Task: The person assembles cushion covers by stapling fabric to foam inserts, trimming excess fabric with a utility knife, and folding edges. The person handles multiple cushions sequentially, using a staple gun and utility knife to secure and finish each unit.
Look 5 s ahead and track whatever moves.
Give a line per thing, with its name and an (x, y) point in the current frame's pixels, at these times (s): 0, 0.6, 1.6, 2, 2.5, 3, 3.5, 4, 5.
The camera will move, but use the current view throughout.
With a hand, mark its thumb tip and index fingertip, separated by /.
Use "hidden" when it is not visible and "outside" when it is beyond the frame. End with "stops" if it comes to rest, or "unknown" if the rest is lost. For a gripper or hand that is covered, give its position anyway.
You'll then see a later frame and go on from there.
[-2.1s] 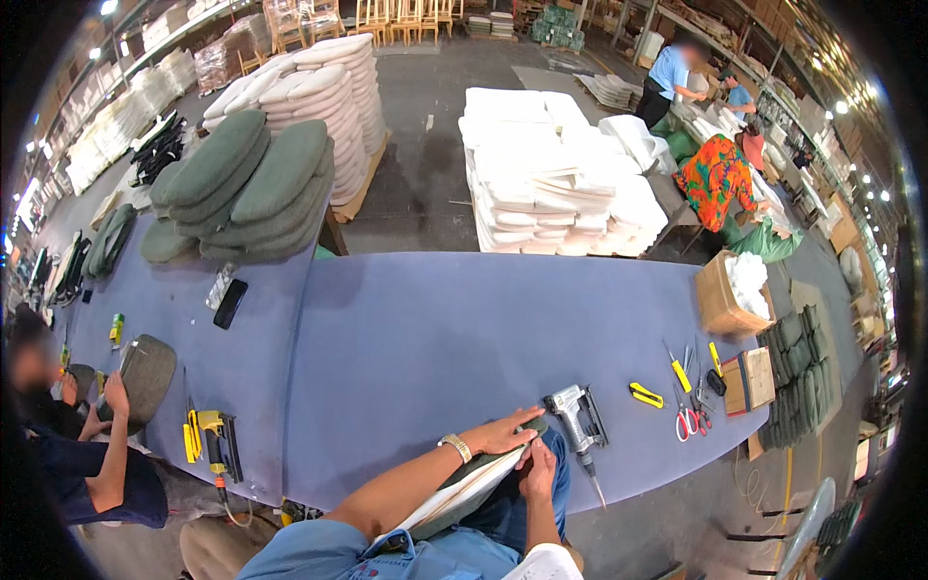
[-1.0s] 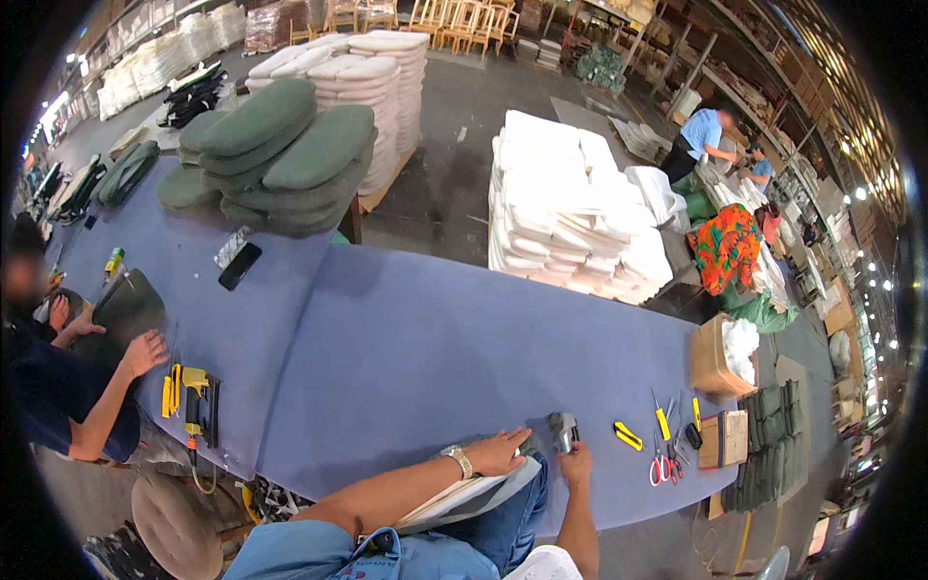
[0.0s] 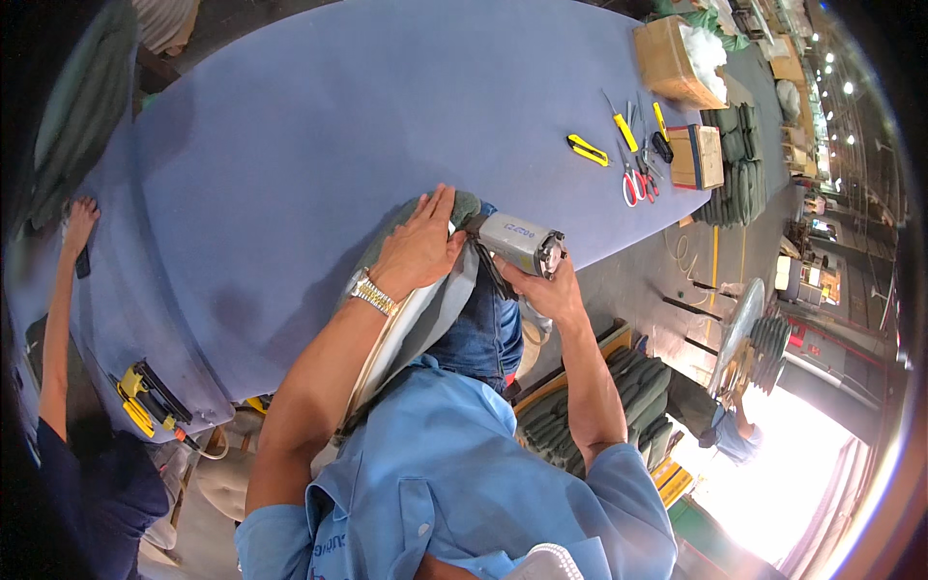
green fabric-covered foam cushion: (416, 307) (408, 305) (402, 300) (400, 299) (402, 294) (408, 288) (407, 301) (404, 321) (397, 317)
silver pneumatic staple gun: (516, 244) (509, 252) (505, 250) (503, 251) (544, 212) (539, 222) stops
yellow utility knife: (587, 149) (587, 149) (587, 149) (587, 149) (587, 149) (583, 153) (579, 147) (406, 189) (451, 238)
left hand: (455, 235)/(442, 188) (446, 243)/(442, 184) (442, 246)/(442, 182) (441, 242)/(439, 178) (449, 233)/(432, 183) (441, 231)/(446, 205) (442, 188)/(445, 184) (390, 191)/(388, 153) (428, 243)/(428, 204)
right hand: (498, 265)/(505, 244) (492, 275)/(505, 237) (490, 282)/(500, 237) (491, 271)/(493, 245) (537, 226)/(551, 209) (572, 164)/(584, 149) (564, 164)/(570, 135) (460, 221)/(460, 185) (450, 218)/(455, 216)

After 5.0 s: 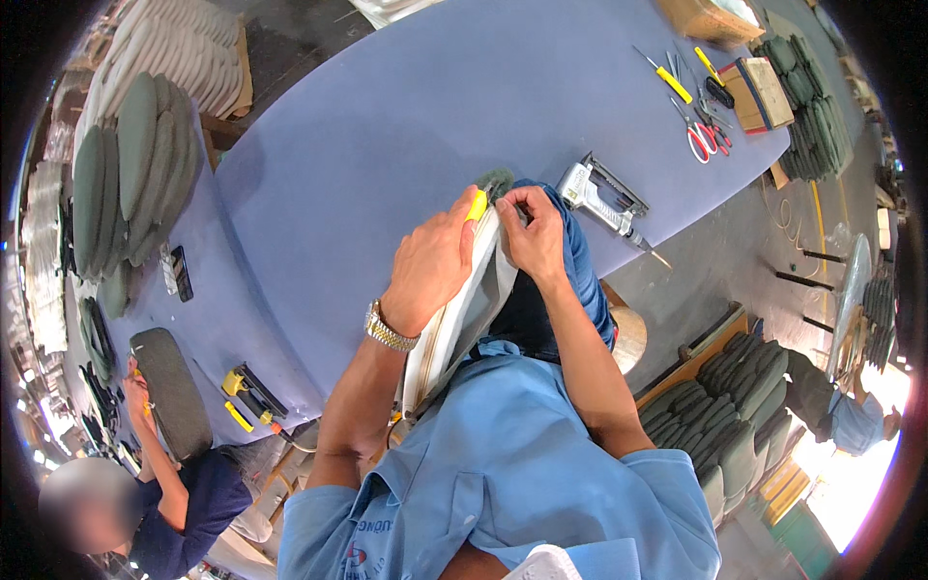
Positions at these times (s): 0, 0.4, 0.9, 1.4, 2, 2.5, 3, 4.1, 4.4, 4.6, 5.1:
yellow utility knife: (474, 210) (481, 214) (475, 223) (473, 235) (467, 242) (449, 237) (461, 237) (452, 235) (456, 232) (459, 228) (465, 223)
left hand: (470, 224)/(467, 191) (466, 239)/(466, 203) (467, 253)/(468, 205) (471, 261)/(471, 215) (469, 268)/(458, 225) (457, 262)/(449, 221) (465, 255)/(458, 214) (463, 255)/(456, 213) (458, 254)/(451, 213) stops
right hand: (499, 202)/(506, 200) (498, 205)/(504, 203) (500, 205)/(506, 203) (503, 210)/(509, 208) (505, 215)/(512, 211) (539, 201)/(545, 194) (512, 210)/(513, 201) (700, 229)/(688, 220) (518, 209)/(537, 181) (503, 204)/(515, 196) (506, 207)/(512, 211)

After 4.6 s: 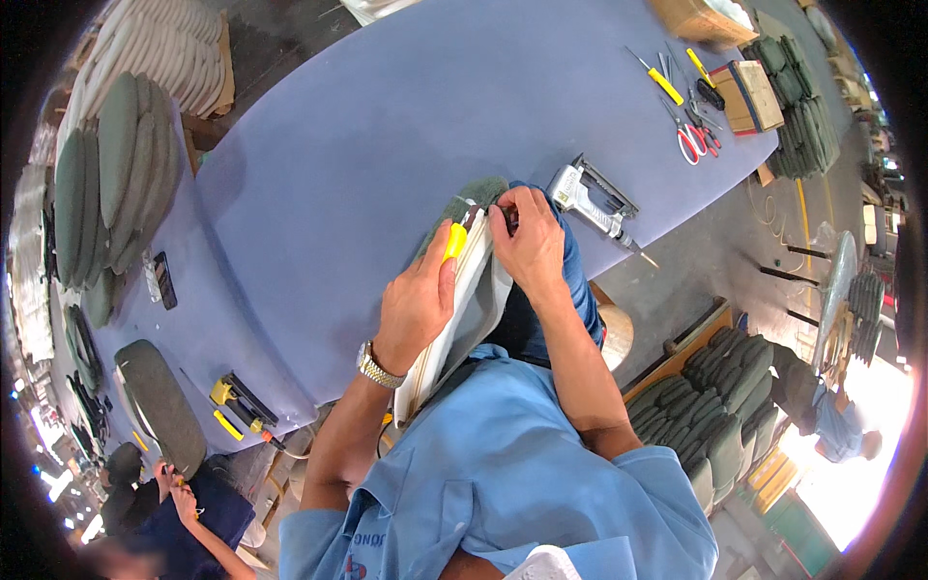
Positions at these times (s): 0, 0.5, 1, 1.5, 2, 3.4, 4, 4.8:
green fabric-covered foam cushion: (452, 299) (449, 305) (449, 304) (449, 304) (449, 304) (459, 295) (461, 289) (471, 305)
yellow utility knife: (455, 242) (454, 245) (469, 235) (470, 232) (472, 228) (443, 239) (426, 241) (628, 171)
left hand: (449, 265)/(444, 221) (448, 267)/(445, 224) (460, 259)/(456, 219) (462, 257)/(458, 215) (463, 254)/(459, 213) (447, 260)/(441, 221) (441, 256)/(413, 208) (360, 373)/(361, 365)
right hand: (494, 210)/(506, 202) (498, 213)/(504, 217) (497, 215)/(501, 219) (497, 216)/(502, 219) (498, 213)/(503, 218) (512, 211)/(512, 221) (558, 205)/(547, 206) (620, 157)/(623, 149)

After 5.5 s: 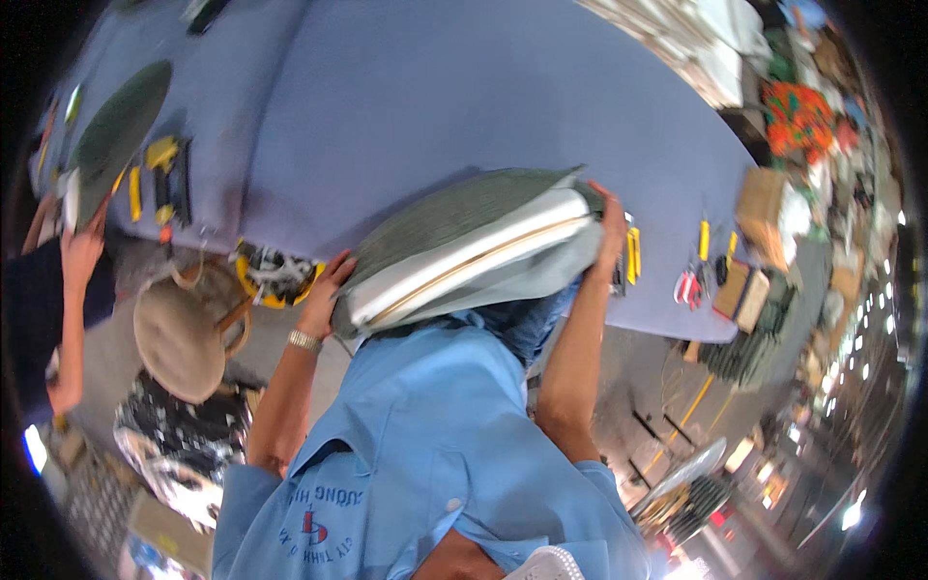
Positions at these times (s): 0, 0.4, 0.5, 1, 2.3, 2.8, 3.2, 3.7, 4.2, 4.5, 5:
green fabric-covered foam cushion: (471, 257) (483, 255) (482, 252) (479, 250) (506, 236) (507, 236) (500, 240) (485, 241) (489, 239) (498, 241) (489, 245)
silver pneumatic staple gun: (619, 268) (619, 268) (619, 268) (619, 268) (619, 268) (619, 268) (619, 268) (619, 268) (619, 268) (596, 260) (618, 291)
left hand: (349, 266)/(353, 253) (514, 229)/(512, 196) (544, 231)/(539, 193) (546, 273)/(564, 203) (516, 266)/(559, 237) (521, 260)/(554, 234) (539, 239)/(557, 211) (546, 221)/(558, 182) (537, 229)/(561, 183) (544, 231)/(569, 187) (546, 236)/(566, 188)
right hand: (612, 198)/(591, 184) (601, 212)/(587, 206) (598, 217)/(582, 215) (577, 218)/(571, 235) (558, 250)/(555, 263) (557, 248)/(553, 252) (544, 228)/(529, 239) (541, 222)/(524, 226) (575, 258)/(588, 257) (574, 264)/(592, 255) (591, 299)/(608, 285)

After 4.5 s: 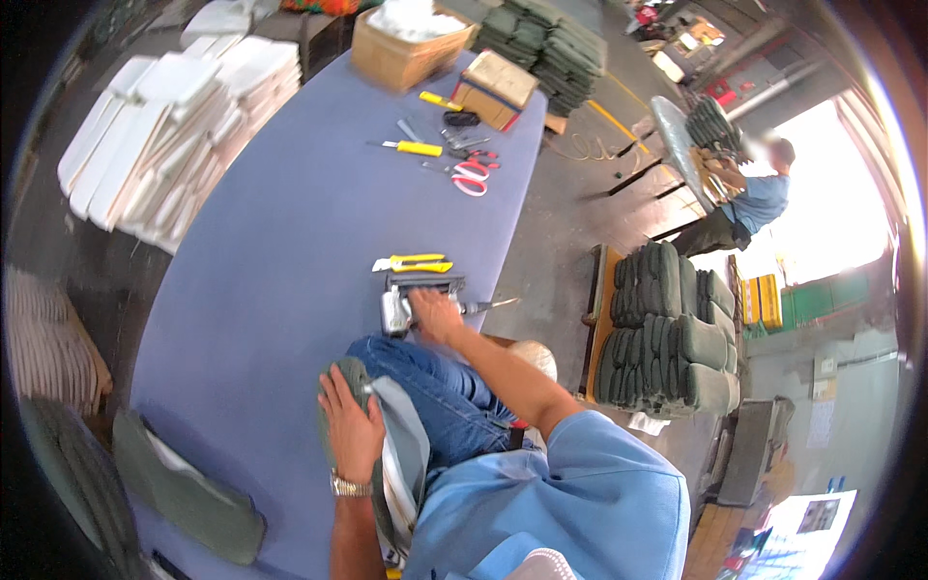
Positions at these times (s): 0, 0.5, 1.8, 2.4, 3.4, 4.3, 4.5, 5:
green fabric-covered foam cushion: (377, 449) (378, 456) (338, 469) (336, 458) (355, 441) (359, 453) (360, 453) (299, 512)
silver pneumatic staple gun: (419, 304) (433, 368) (333, 413) (324, 396) (358, 298) stops
left hand: (373, 399)/(332, 367) (377, 400)/(333, 371) (329, 416)/(285, 375) (316, 409)/(281, 366) (342, 402)/(303, 370) (327, 485)/(319, 472) (328, 504)/(316, 493) outside/(211, 579)
right hand: (423, 320)/(416, 299) (440, 384)/(430, 359) (355, 429)/(328, 401) (346, 408)/(320, 382) (332, 360)/(329, 340) (359, 428)/(382, 416) (360, 436)/(386, 429) (350, 470)/(379, 460)

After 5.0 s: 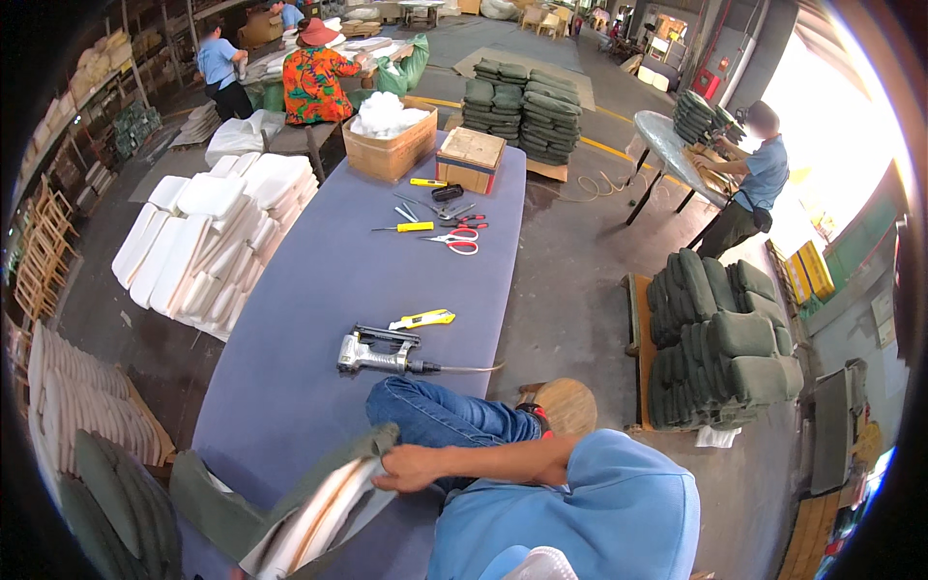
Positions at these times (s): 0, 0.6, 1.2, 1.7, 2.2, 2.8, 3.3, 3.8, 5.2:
green fabric-covered foam cushion: (319, 510) (323, 464) (314, 475) (312, 464) (313, 502) (347, 509) (411, 473) (407, 474) (389, 466)
left hand: (254, 569)/(230, 553) (210, 410)/(221, 393) (205, 410)/(233, 407) (210, 450)/(213, 430) (178, 503)/(189, 467) (323, 506)/(336, 495) (429, 458)/(379, 432) (390, 439)/(382, 425) (331, 417)/(338, 414)
right hand: (372, 484)/(403, 481) (354, 477)/(317, 422) (313, 468)/(274, 434) (305, 474)/(294, 444) (309, 482)/(290, 430) (353, 487)/(358, 490) (408, 415)/(401, 399) (416, 404)/(407, 390) (368, 402)/(365, 395)

